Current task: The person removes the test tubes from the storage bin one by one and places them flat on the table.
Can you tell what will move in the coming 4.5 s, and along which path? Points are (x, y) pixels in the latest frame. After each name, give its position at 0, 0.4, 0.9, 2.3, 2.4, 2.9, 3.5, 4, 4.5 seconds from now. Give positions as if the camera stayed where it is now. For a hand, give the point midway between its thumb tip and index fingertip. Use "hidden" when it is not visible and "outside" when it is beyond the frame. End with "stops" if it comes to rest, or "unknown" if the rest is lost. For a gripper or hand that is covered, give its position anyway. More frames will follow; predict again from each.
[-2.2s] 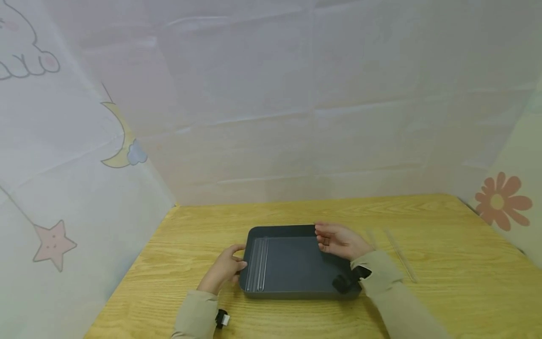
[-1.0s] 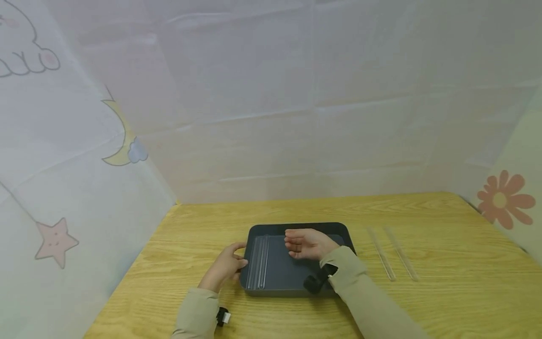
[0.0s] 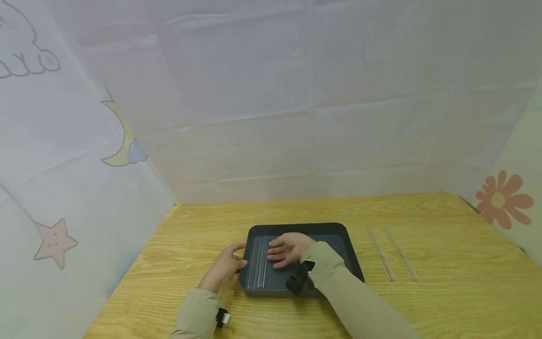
clear test tube: (263, 262) (263, 262) (262, 263) (283, 252) (285, 252) (294, 251) (309, 251) (320, 252) (334, 250)
right hand: (277, 246) (275, 249) (267, 252) (283, 236) (285, 234) (295, 231) (309, 233) (321, 232) (335, 230)

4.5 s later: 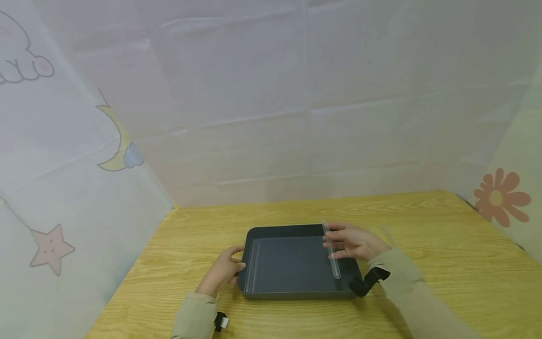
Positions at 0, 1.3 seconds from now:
clear test tube: (332, 251) (361, 251)
right hand: (333, 231) (362, 233)

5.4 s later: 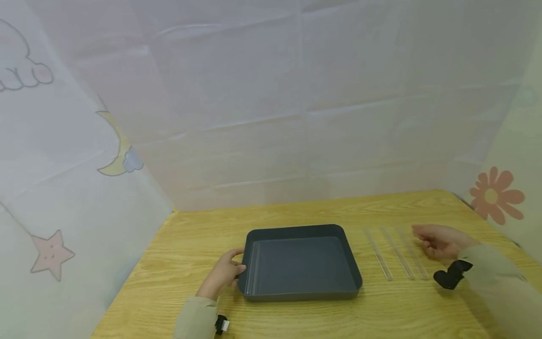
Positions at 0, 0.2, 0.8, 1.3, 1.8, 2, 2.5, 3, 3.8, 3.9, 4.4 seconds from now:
right hand: (416, 229) (407, 225) (388, 222) (374, 219) (356, 219) (351, 220) (339, 220) (326, 223) (309, 225) (306, 225) (288, 234)

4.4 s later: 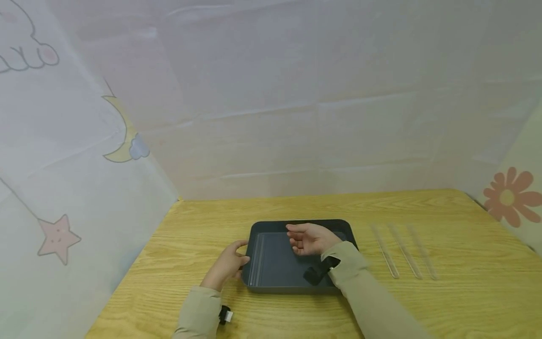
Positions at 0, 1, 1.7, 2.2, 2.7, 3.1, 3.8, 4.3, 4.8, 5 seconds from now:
clear test tube: (259, 259) (259, 259) (260, 259) (266, 257) (287, 251) (296, 249) (311, 250) (324, 247) (332, 250) (337, 250)
right hand: (293, 228) (270, 243) (263, 249) (271, 243) (287, 234) (297, 228) (312, 227) (324, 224) (333, 226) (337, 227)

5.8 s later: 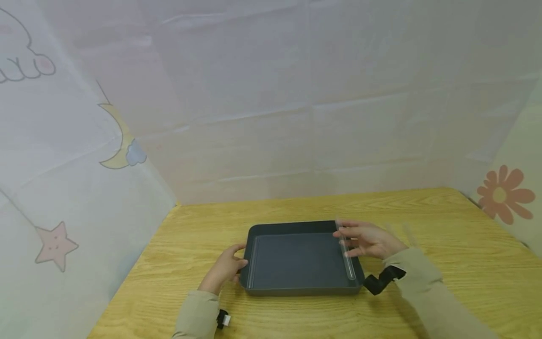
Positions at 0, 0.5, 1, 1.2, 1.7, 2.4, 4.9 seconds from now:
clear test tube: (346, 250) (354, 248) (369, 247) (375, 248) (384, 250) (405, 249) hidden
right hand: (345, 226) (355, 223) (369, 226) (374, 226) (388, 226) (404, 226) unknown

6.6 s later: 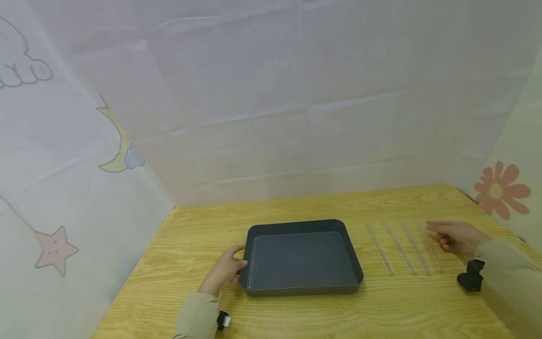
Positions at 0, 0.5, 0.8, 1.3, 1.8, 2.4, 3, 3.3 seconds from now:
right hand: (433, 225) (436, 222) (433, 219) (412, 216) (389, 213) (374, 211) (359, 211) (348, 212)

